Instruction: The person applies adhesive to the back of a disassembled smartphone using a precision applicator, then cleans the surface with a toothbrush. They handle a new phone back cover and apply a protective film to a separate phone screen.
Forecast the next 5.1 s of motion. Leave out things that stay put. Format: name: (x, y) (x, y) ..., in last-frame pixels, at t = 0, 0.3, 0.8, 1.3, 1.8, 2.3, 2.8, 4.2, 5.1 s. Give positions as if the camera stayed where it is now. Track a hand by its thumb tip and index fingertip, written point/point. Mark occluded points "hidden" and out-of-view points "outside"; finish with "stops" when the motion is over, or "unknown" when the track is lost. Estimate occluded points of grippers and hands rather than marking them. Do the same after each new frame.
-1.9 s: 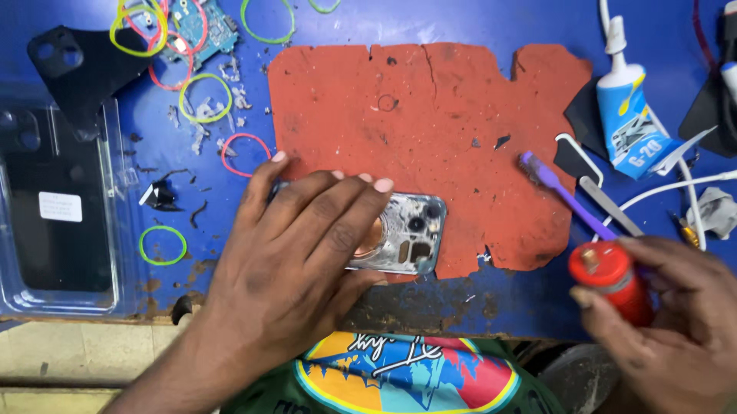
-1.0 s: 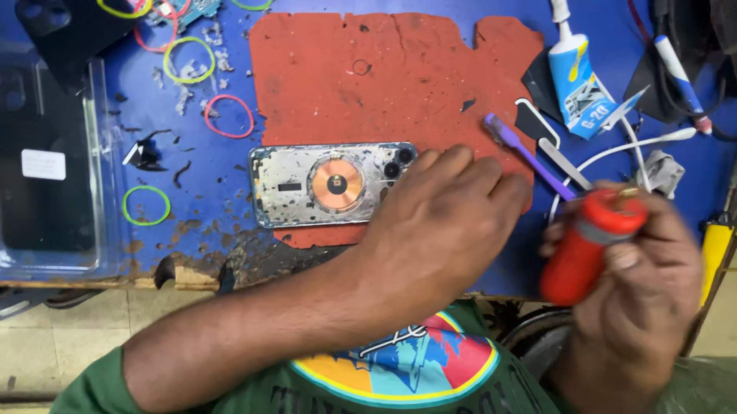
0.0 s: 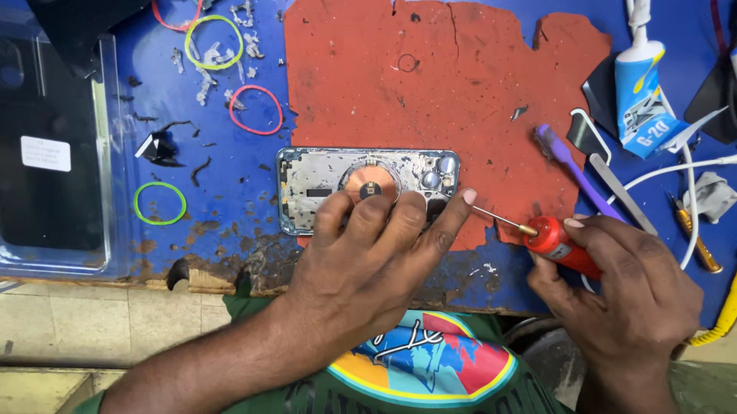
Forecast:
red rotary tool with long metal tip: (567, 248) (568, 249) (565, 251) (565, 252) (566, 251) (564, 251) (564, 251) (556, 252) (552, 253)
left hand: (409, 253)/(458, 195) (415, 251)/(460, 190) (419, 248)/(462, 191) (419, 249)/(462, 190) (416, 248)/(462, 191) (417, 247)/(462, 192) (417, 247)/(463, 192) (419, 252)/(462, 195) (411, 257)/(462, 212)
right hand: (534, 242)/(585, 227) (533, 243)/(587, 232) (533, 245)/(583, 234) (536, 244)/(580, 235) (538, 247)/(583, 233) (539, 246)/(581, 234) (539, 245)/(583, 234) (535, 245)/(569, 229) (528, 247)/(570, 226)

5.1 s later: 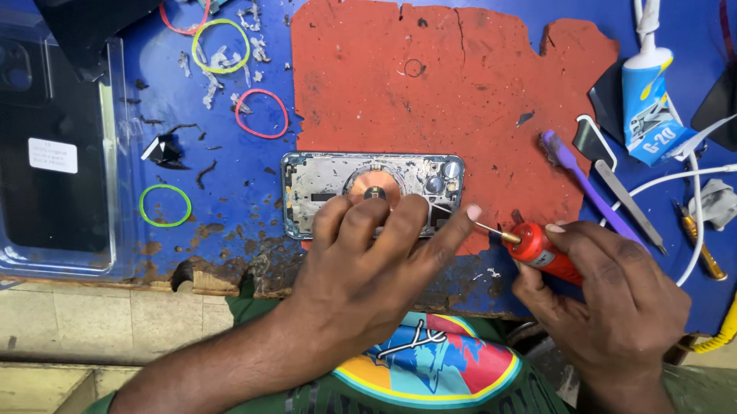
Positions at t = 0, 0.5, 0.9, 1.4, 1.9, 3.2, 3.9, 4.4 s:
smartphone with back glass removed: (373, 197) (382, 191) (382, 194) (384, 195) (385, 194) (392, 191) stops
red rotary tool with long metal tip: (548, 254) (547, 258) (542, 259) (542, 260) (538, 264) (536, 268) (549, 266) (549, 267)
left hand: (412, 258)/(463, 215) (385, 239)/(411, 181) (399, 265)/(437, 221) (404, 269)/(438, 227) (394, 270)/(435, 228) (375, 257)/(422, 229) (349, 244)/(352, 150) (352, 245)/(351, 151)
right hand: (524, 249)/(566, 228) (520, 256)/(559, 236) (519, 253)/(554, 238) (521, 255)/(554, 241) (520, 257)/(548, 241) (514, 265)/(542, 248) (527, 266)/(560, 246) (521, 267)/(556, 247)

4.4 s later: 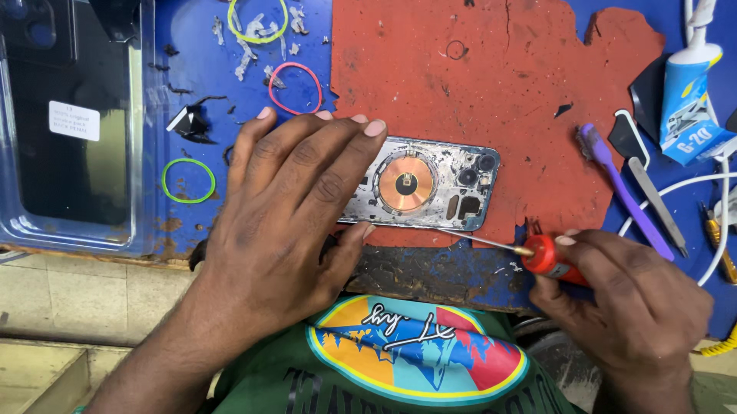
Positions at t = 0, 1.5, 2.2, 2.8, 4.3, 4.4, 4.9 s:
smartphone with back glass removed: (404, 183) (398, 172) (389, 158) (389, 158) (413, 168) (424, 161) (465, 173)
red rotary tool with long metal tip: (564, 261) (580, 251) (585, 262) (592, 251) (700, 173) stops
small scraper blade: (532, 225) (532, 225) hidden hidden hidden hidden (507, 120)
left hand: (367, 231)/(374, 130) (368, 224)/(370, 123) (559, 257)/(583, 223) (540, 272)/(554, 250) (383, 231)/(376, 129) (407, 232)/(383, 138) (428, 278)/(447, 185)
right hand: (535, 260)/(573, 241) (559, 247)/(595, 233) (645, 283)/(603, 228) (636, 269)/(612, 217) (605, 198)/(611, 180) (610, 181)/(625, 172) (540, 135)/(540, 122)

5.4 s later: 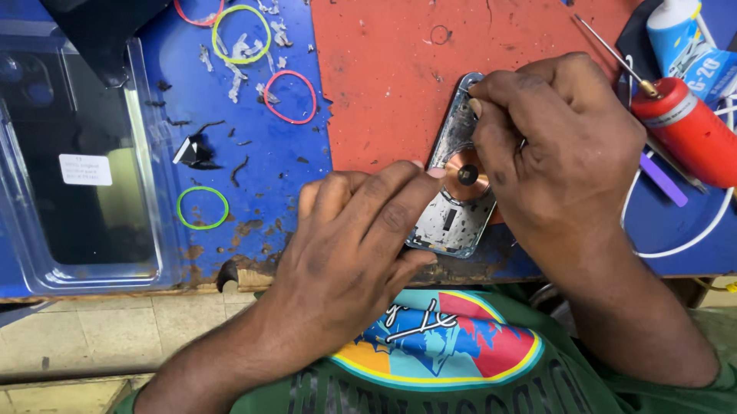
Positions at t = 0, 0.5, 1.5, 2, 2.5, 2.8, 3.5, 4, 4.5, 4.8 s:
left hand: (427, 267)/(435, 174) (424, 262)/(428, 162) (424, 259)/(419, 149) (423, 261)/(420, 151) (420, 260)/(414, 157) (424, 260)/(419, 144) (423, 268)/(414, 144) (421, 266)/(411, 146) (421, 265)/(410, 147) (417, 267)/(405, 152)
right hand: (491, 102)/(485, 89) (480, 108)/(485, 103) (453, 179)/(453, 159) (456, 186)/(455, 167) (458, 174)/(460, 158) (457, 179)/(457, 159) (448, 205)/(443, 186) (441, 206)/(441, 194) (447, 204)/(445, 192) (441, 208)/(437, 195)

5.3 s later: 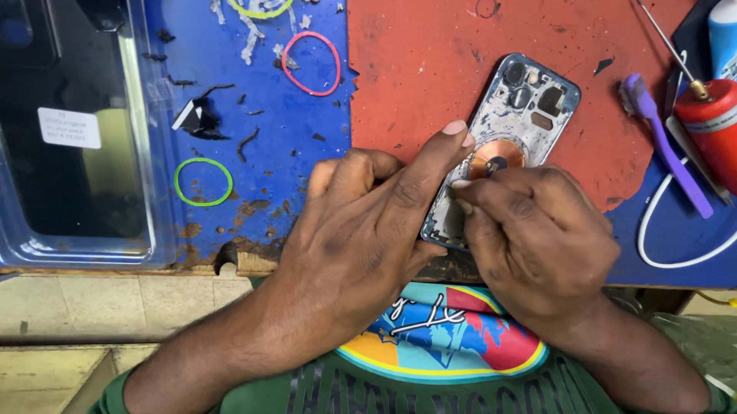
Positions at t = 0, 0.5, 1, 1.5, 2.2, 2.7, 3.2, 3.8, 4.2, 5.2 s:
smartphone with back glass removed: (499, 155) (500, 157) (491, 162) (492, 161) (492, 158) (486, 161) (487, 155) (480, 183) (501, 183) (485, 174)
left hand: (443, 262)/(451, 133) (440, 263)/(451, 139) (440, 264)/(449, 134) (438, 261)/(453, 132) (430, 257)/(443, 139) (427, 244)/(443, 131) (421, 254)/(440, 157) (408, 225)/(482, 116) (414, 242)/(417, 100) (412, 230)/(401, 89)
right hand: (473, 197)/(471, 188) (466, 203)/(466, 193) (457, 217)/(458, 203) (454, 217)/(456, 205) (454, 223)/(450, 211) (445, 251)/(441, 230) (609, 188)/(620, 178) (572, 192)/(589, 180) (462, 172)/(454, 152) (446, 162)/(436, 145)

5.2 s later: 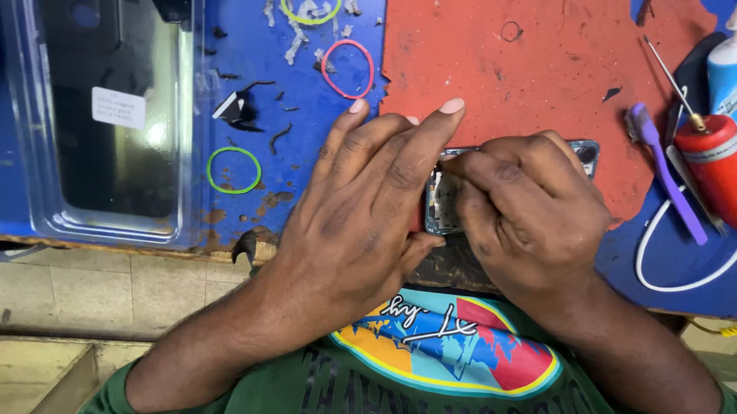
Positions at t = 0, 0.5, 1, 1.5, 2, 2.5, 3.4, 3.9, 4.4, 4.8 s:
smartphone with back glass removed: (512, 187) (508, 190) (507, 189) (513, 192) (513, 192) (507, 191) (510, 181) (517, 179) (507, 164) (511, 165)
small scraper blade: (439, 164) hidden hidden hidden hidden hidden hidden hidden (503, 88) (490, 123)
left hand: (433, 238)/(444, 103) (431, 234)/(449, 106) (435, 237)/(445, 106) (434, 238)/(450, 106) (431, 238)/(447, 101) (433, 235)/(447, 103) (423, 204)/(456, 95) (459, 175)/(492, 94) (479, 273)/(488, 163) (476, 272)/(491, 161)
right hand: (469, 176)/(463, 158) (463, 186)/(457, 174) (453, 222)/(449, 207) (478, 186)/(468, 172) (463, 182)/(458, 166) (454, 220)/(447, 203) (614, 159)/(620, 158) (599, 193)/(609, 187) (529, 99)/(529, 89) (522, 124)/(518, 111)

